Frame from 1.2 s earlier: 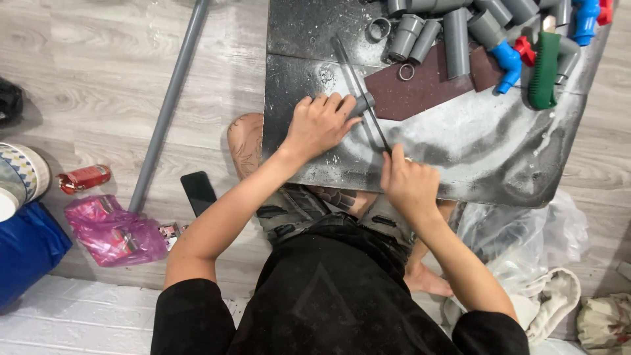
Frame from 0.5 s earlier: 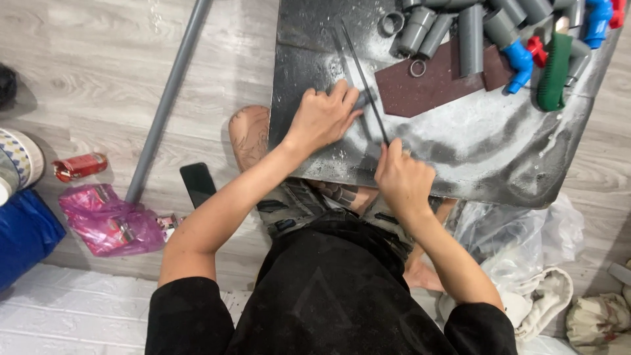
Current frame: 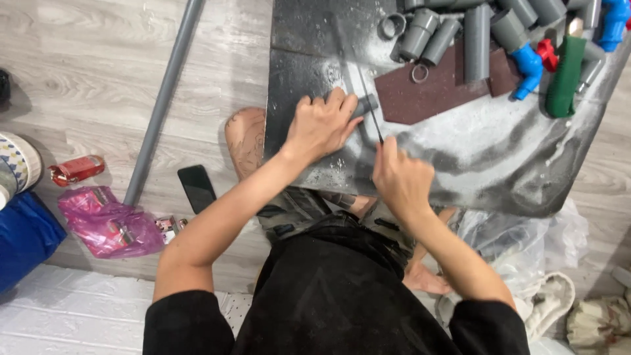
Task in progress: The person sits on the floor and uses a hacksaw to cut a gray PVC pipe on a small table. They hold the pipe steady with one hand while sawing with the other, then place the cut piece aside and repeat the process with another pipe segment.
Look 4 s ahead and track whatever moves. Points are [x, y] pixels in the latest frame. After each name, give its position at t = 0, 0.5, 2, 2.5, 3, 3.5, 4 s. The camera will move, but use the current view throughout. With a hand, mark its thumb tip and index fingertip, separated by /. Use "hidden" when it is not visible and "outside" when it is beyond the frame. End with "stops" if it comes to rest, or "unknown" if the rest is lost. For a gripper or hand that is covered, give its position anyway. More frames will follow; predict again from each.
hacksaw blade: [362, 85] [377, 130] [374, 125] [370, 106] [369, 88] [518, 123] [560, 146]
short gray PVC pipe: [353, 108] [350, 108] [348, 102] [346, 103] [346, 107] [353, 112] [386, 78]
left hand: [356, 114]/[342, 102] [356, 113]/[339, 102] [356, 108]/[337, 97] [353, 108]/[336, 96] [356, 111]/[337, 102] [369, 119]/[350, 102] [400, 84]/[382, 67]
right hand: [379, 144]/[387, 154] [392, 172]/[401, 186] [388, 164]/[396, 167] [392, 159]/[403, 170] [392, 148]/[402, 165] [495, 177]/[489, 171] [513, 189]/[527, 193]

